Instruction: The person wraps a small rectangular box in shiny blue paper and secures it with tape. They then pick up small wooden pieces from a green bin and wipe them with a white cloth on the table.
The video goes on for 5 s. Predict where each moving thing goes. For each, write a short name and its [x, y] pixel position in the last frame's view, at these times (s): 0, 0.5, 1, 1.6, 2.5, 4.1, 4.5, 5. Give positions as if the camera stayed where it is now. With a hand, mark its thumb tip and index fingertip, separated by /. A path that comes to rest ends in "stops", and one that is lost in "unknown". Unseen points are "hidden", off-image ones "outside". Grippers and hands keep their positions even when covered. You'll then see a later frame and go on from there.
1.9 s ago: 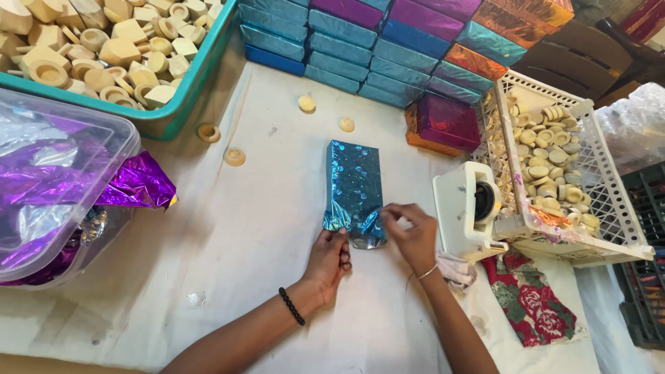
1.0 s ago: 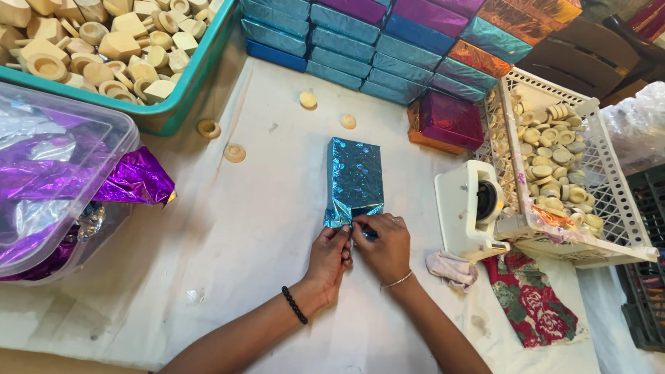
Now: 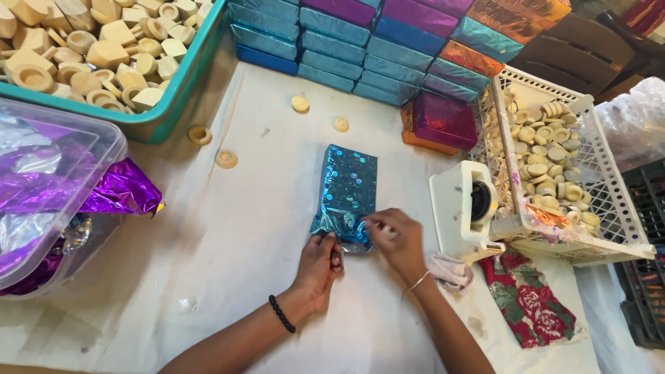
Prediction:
right hand: [372, 224]/[371, 218] [344, 235]/[347, 230] [350, 237]/[352, 234] [356, 235]/[358, 232] [382, 223]/[382, 224] [550, 225]/[558, 224] [540, 243]/[541, 225] [340, 231]/[333, 211]

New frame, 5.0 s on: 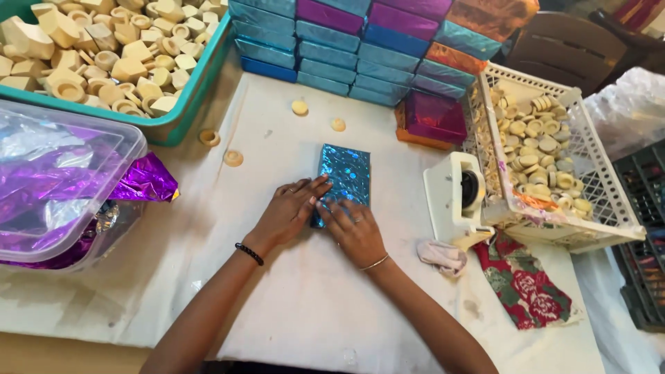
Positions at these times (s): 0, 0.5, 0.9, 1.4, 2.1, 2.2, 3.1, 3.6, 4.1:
box wrapped in shiny blue paper: [343, 185] [347, 191] [360, 176] [359, 175] [363, 167] [361, 167] [371, 154] [377, 177] [360, 176]
left hand: [313, 200]/[328, 184] [306, 197]/[320, 170] [321, 198]/[325, 165] [355, 188]/[349, 159] [382, 212]/[385, 194] [378, 216]/[382, 185] [375, 180]/[378, 154] [379, 143]/[377, 97] [378, 144]/[368, 138]
right hand: [331, 225]/[323, 207] [388, 212]/[389, 189] [395, 205]/[405, 169] [376, 180]/[379, 156] [373, 164]/[372, 158] [374, 167]/[372, 161] [424, 180]/[393, 161] [400, 187]/[385, 172] [390, 185]/[379, 174]

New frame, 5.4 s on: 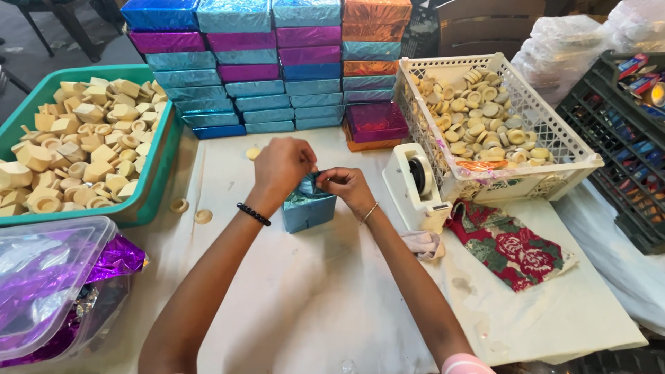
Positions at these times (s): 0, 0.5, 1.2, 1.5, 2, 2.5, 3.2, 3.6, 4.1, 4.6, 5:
left hand: [311, 168]/[311, 161] [262, 184]/[277, 178] [277, 172]/[283, 158] [264, 184]/[275, 165] [277, 184]/[289, 175] [294, 190]/[297, 181] [291, 177]/[295, 176] [298, 184]/[295, 177] [302, 192]/[298, 176] [298, 185]/[300, 183] [302, 201]/[300, 190]
right hand: [323, 185]/[320, 183] [320, 180]/[319, 176] [319, 182]/[325, 180] [319, 182]/[326, 181] [320, 179]/[324, 163] [324, 185]/[318, 178] [328, 170]/[324, 173] [319, 186]/[324, 173] [318, 189]/[323, 177] [319, 183]/[318, 173] [326, 188]/[321, 183]

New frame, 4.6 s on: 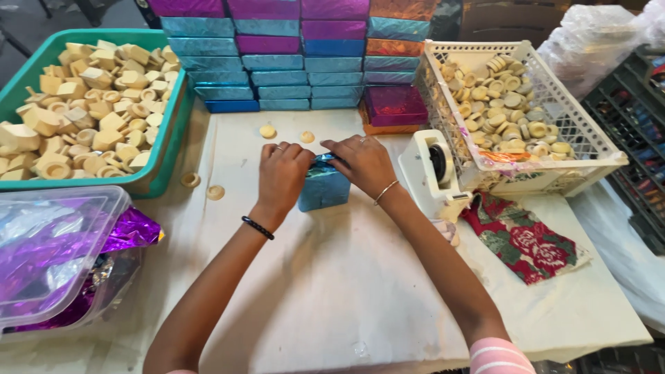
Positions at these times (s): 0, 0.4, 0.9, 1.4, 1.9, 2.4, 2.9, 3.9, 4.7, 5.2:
left hand: [310, 160]/[312, 158] [314, 178]/[312, 165] [313, 183]/[312, 168] [307, 193]/[310, 178] [304, 202]/[309, 180] stops
right hand: [332, 160]/[331, 149] [338, 165]/[334, 159] [419, 181]/[419, 176] [463, 185]/[466, 183] [465, 184]/[458, 186] [461, 186]/[455, 187] [483, 188]/[462, 197] [472, 188]/[461, 203] [458, 200]/[457, 202] [480, 197]/[490, 197]

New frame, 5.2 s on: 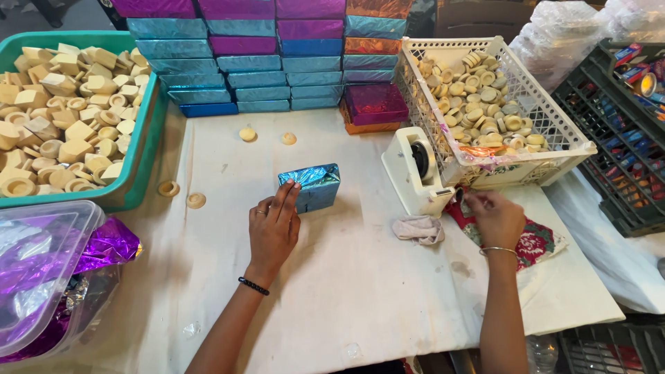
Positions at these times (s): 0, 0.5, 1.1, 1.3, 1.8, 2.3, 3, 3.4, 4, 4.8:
box wrapped in shiny blue paper: [312, 187] [296, 192] [285, 188] [291, 186] [291, 188] [284, 190] [304, 156] [358, 82] [369, 93] [373, 91]
left hand: [292, 213]/[295, 185] [295, 215]/[300, 186] [295, 216]/[300, 187] [296, 217]/[301, 187] [296, 217]/[300, 187] [295, 218]/[299, 187] [290, 210]/[280, 183] [287, 211]/[280, 185] [284, 210]/[277, 186] [282, 210]/[272, 185]
right hand: [465, 197]/[475, 196] [378, 191]/[375, 193] [320, 182]/[334, 186] [320, 183]/[339, 184] [329, 193]/[353, 186] [327, 193]/[357, 178] [342, 151]/[346, 134] [380, 102]/[376, 69] [389, 113]/[387, 89] [392, 122]/[413, 103]

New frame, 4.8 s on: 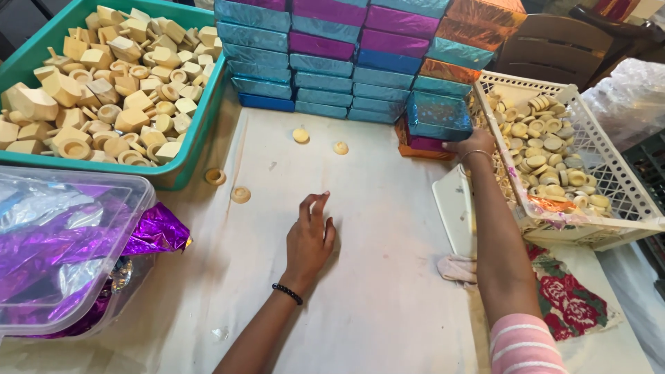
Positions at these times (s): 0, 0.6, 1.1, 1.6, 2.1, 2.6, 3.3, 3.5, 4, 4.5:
box wrapped in shiny blue paper: [439, 115] [438, 115] [439, 115] [440, 114] [436, 112] [471, 125] stops
left hand: [328, 221]/[325, 194] [328, 220]/[323, 194] [327, 219]/[321, 193] [327, 220]/[323, 193] [332, 222]/[325, 196] [327, 221]/[326, 206] [242, 178]/[202, 157] [254, 155]/[229, 138] [346, 153]/[337, 138] [312, 164]/[300, 146]
right hand: [442, 148]/[468, 133] [440, 147]/[465, 128] [444, 147]/[462, 111] [447, 147]/[463, 111] [455, 130]/[459, 107] [365, 234]/[371, 204] [481, 265]/[483, 212] [495, 265]/[500, 211] [501, 255]/[505, 202] [497, 260]/[499, 202]

